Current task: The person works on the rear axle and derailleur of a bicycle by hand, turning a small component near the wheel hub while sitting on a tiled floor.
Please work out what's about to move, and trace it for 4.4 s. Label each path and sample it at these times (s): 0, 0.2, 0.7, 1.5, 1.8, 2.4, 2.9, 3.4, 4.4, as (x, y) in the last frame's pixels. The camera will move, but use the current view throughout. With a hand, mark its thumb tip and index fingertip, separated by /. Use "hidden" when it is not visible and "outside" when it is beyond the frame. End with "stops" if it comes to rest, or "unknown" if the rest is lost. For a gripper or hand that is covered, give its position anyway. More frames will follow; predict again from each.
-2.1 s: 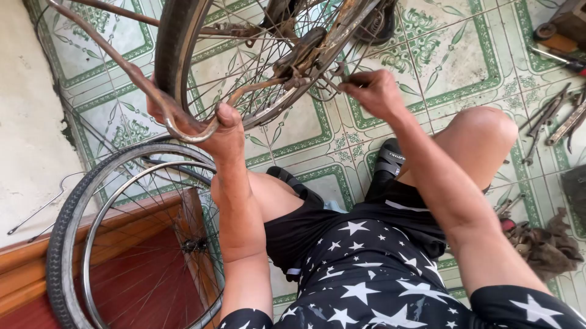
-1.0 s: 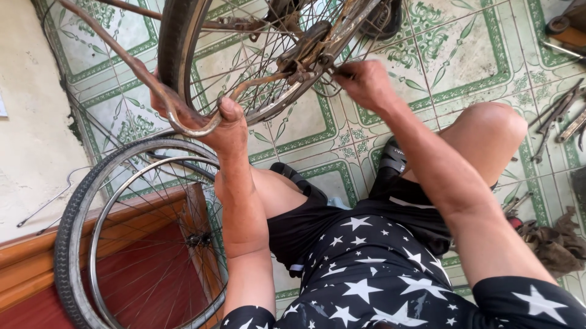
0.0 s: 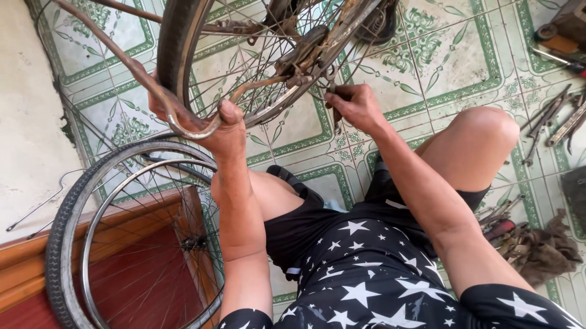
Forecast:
metal combination wrench: (335, 104) (329, 106) (344, 80) (357, 72) (330, 102) (342, 85) (350, 58) (332, 105) (336, 96)
right hand: (329, 95)/(329, 94) (322, 94)/(321, 103) (334, 80)/(335, 78) (349, 75)/(348, 69) (324, 90)/(324, 95) (332, 84)/(331, 83) (346, 62)/(347, 53) (327, 94)/(328, 102) (327, 88)/(329, 86)

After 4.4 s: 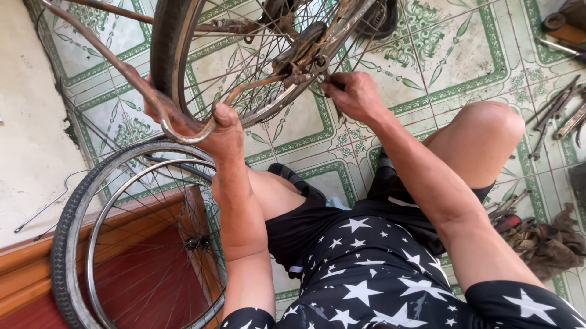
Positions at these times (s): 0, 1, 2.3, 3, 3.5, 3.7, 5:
metal combination wrench: (335, 94) (321, 103) (339, 53) (323, 107) (336, 84) (330, 97) (336, 105)
right hand: (326, 86)/(328, 84) (316, 88)/(316, 98) (335, 58)/(337, 51) (318, 92)/(318, 98) (325, 84)/(326, 83) (324, 89)/(327, 88) (331, 100)/(332, 94)

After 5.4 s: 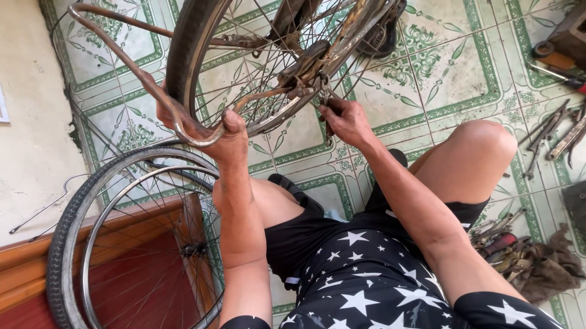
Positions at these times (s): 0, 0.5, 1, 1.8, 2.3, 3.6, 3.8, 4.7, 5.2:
metal combination wrench: (327, 112) (323, 112) (344, 86) (321, 118) (321, 113) (340, 91) (339, 91) (333, 108) (331, 93)
right hand: (321, 108)/(322, 110) (318, 105)/(319, 111) (337, 87)/(337, 83) (316, 106)/(315, 113) (315, 105)/(316, 110) (335, 94)/(336, 89) (335, 96)/(336, 90) (324, 104)/(322, 104) (328, 101)/(327, 90)

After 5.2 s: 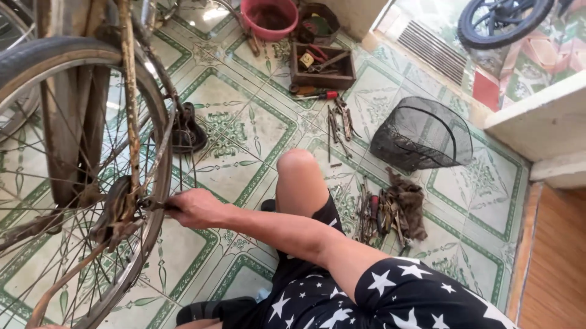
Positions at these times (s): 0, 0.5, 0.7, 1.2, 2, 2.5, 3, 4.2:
metal combination wrench: (167, 207) (168, 203) (168, 206) (180, 196) (177, 245) (172, 240) (176, 230) (169, 239)
right hand: (168, 214)/(162, 207) (167, 209)/(168, 204) (167, 208)/(169, 202) (179, 201)/(176, 196) (162, 236)/(169, 242) (159, 235)/(167, 241) (162, 231)/(173, 232) (158, 229)/(165, 236)

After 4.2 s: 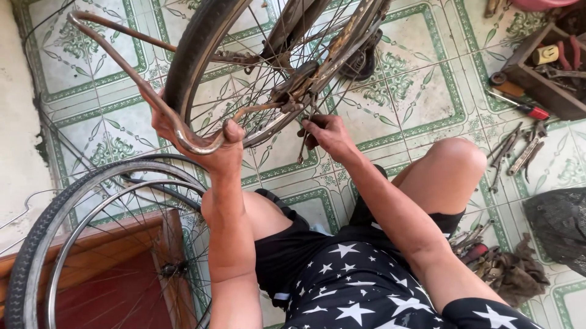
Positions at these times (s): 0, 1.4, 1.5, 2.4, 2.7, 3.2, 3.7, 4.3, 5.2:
metal combination wrench: (305, 135) (312, 130) (313, 125) (332, 119) (315, 129) (308, 130) (325, 113) (337, 109) (324, 116)
left hand: (233, 123)/(165, 94) (234, 123)/(161, 104) (233, 122)/(160, 99) (233, 124)/(164, 97) (229, 123)/(166, 99) (232, 121)/(173, 102) (233, 124)/(173, 104) stops
right hand: (305, 121)/(303, 130) (309, 120)/(309, 125) (311, 117)/(310, 123) (324, 119)/(327, 118) (311, 121)/(311, 129) (308, 117)/(307, 125) (321, 114)/(319, 112) (332, 110)/(334, 108) (318, 115)/(318, 114)

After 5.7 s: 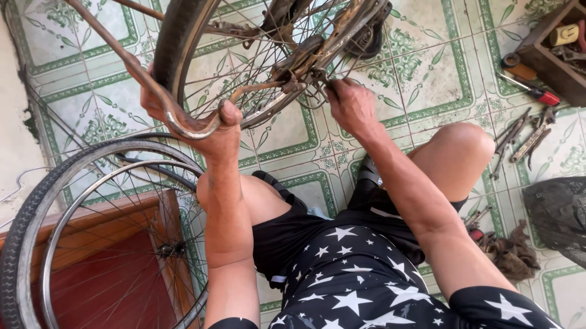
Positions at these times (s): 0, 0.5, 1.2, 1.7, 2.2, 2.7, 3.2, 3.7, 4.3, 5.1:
metal combination wrench: (332, 88) (332, 94) (310, 115) (327, 98) (336, 84) (322, 110) (325, 99) (336, 87) (344, 90) (317, 107)
right hand: (325, 91)/(327, 88) (324, 95)/(325, 92) (309, 97)/(307, 110) (321, 97)/(322, 97) (332, 85)/(334, 82) (317, 98)/(316, 102) (318, 92)/(318, 92) (328, 86)/(330, 84) (337, 91)/(339, 88) (315, 94)/(313, 101)

